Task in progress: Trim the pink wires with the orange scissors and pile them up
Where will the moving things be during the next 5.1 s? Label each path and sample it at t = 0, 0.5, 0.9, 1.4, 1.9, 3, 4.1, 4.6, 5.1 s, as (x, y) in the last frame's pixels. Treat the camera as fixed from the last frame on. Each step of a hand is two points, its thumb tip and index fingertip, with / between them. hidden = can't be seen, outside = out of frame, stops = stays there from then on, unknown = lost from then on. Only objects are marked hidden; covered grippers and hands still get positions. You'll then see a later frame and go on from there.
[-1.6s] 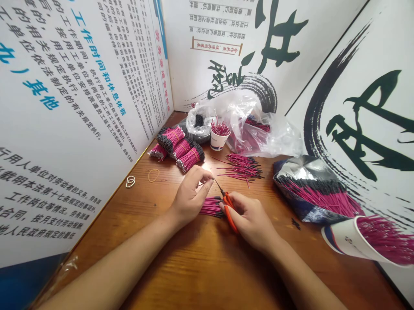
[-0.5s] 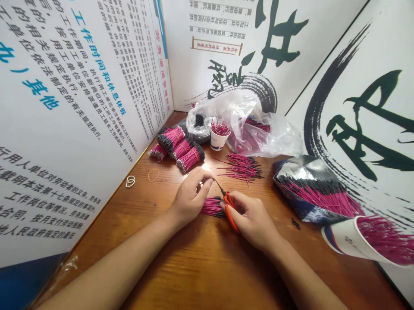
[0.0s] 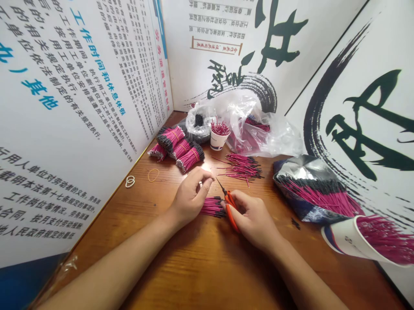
right hand: (223, 204)/(232, 214) (224, 205)/(232, 215) (224, 204)/(232, 214) (224, 206)/(232, 215) (224, 205)/(231, 214) (224, 208)/(230, 215) (226, 207)/(231, 215) (228, 201)/(232, 210) (230, 198)/(234, 205)

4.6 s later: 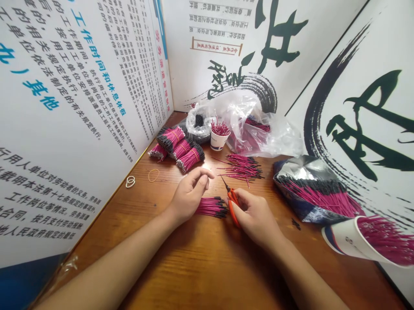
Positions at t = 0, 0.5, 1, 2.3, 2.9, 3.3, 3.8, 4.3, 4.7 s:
orange scissors: (231, 199) (233, 198) (254, 181) (249, 181) (245, 185) (246, 185) (246, 185) (234, 190) (235, 189)
pink wire with black tip: hidden hidden hidden hidden (239, 182) (240, 181) (240, 182) (222, 165) (224, 166)
left hand: (210, 175)/(213, 180) (210, 181)/(212, 183) (210, 198)/(219, 200) (209, 187)/(215, 188) (235, 184)/(235, 181) (234, 184)/(231, 184) (234, 186)/(233, 185) (221, 166)/(221, 169) (223, 169)/(223, 172)
right hand: (228, 201)/(233, 210) (230, 198)/(234, 206) (252, 184)/(250, 181) (250, 185)/(249, 184) (238, 188)/(238, 185) (237, 185)/(238, 183) (238, 186)/(240, 185) (230, 193)/(232, 196) (231, 192)/(234, 196)

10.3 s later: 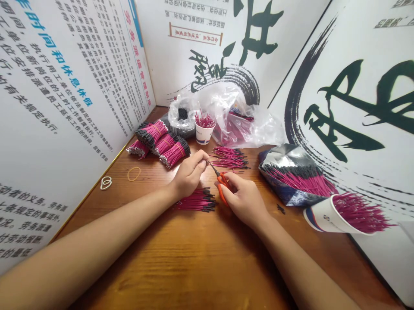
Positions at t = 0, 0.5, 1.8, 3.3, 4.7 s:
orange scissors: (220, 181) (220, 182) (223, 179) (228, 175) (223, 180)
pink wire with black tip: hidden hidden hidden (224, 174) (212, 161)
left hand: (206, 161)/(206, 169) (207, 160)/(206, 169) (207, 161)/(207, 169) (218, 179)/(216, 178) (210, 161)/(210, 164)
right hand: (219, 185)/(221, 190) (218, 186)/(219, 189) (222, 183)/(224, 188) (226, 181)/(224, 177) (220, 183)/(224, 189)

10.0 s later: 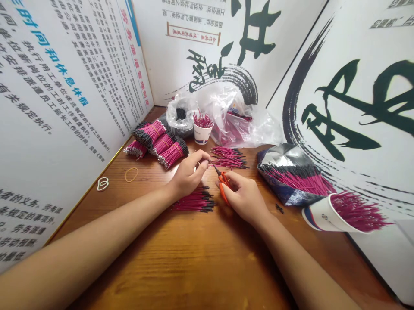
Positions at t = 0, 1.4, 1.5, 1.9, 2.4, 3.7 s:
orange scissors: (222, 180) (223, 180) (224, 180) (234, 177) (233, 179) (235, 170)
pink wire with black tip: (211, 163) (212, 161) (215, 162) (219, 185) (221, 189) hidden
left hand: (208, 161)/(210, 165) (212, 165)/(209, 167) (214, 167)/(211, 170) (228, 173)/(220, 177) (227, 174)/(220, 177) (207, 177)/(208, 183)
right hand: (219, 183)/(223, 191) (218, 183)/(220, 187) (218, 181)/(220, 185) (221, 177)/(227, 182) (220, 178)/(225, 183) (234, 173)/(235, 171)

